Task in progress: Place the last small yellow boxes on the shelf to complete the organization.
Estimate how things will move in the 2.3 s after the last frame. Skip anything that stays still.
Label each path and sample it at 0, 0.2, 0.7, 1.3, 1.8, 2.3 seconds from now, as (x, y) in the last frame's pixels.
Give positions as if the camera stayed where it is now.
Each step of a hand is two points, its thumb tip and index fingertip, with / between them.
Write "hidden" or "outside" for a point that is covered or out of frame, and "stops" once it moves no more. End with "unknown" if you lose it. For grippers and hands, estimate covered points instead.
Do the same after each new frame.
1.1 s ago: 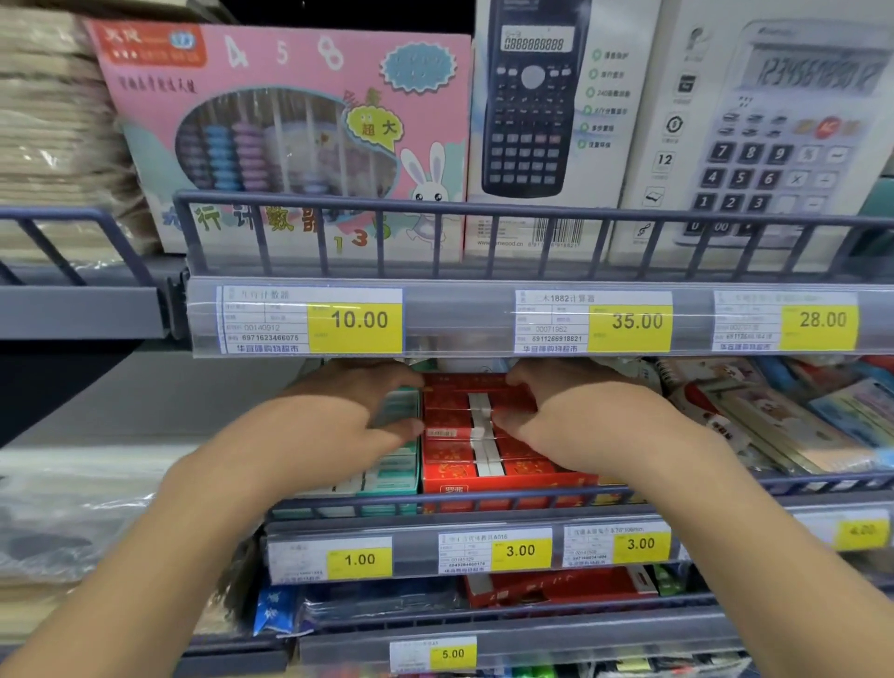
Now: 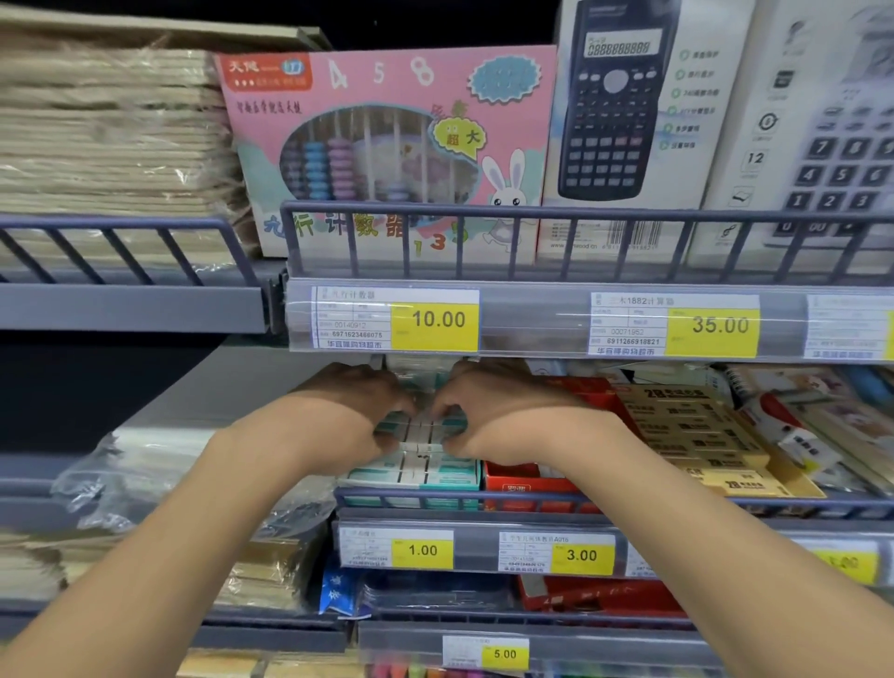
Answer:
teal and white erasers: (416, 438) (418, 441) (420, 435) (432, 427) hidden hidden
red and white erasers: hidden hidden hidden (531, 455) (544, 427) (556, 419)
left hand: (400, 436)/(427, 403) (405, 443)/(427, 403) (398, 435)/(419, 408) (417, 425)/(440, 392) (528, 425)/(538, 393) (537, 432)/(540, 403)
right hand: (446, 441)/(426, 415) (434, 459)/(425, 416) (430, 472)/(431, 413) (449, 406)/(443, 388) (582, 405)/(571, 382) (596, 401)/(587, 376)

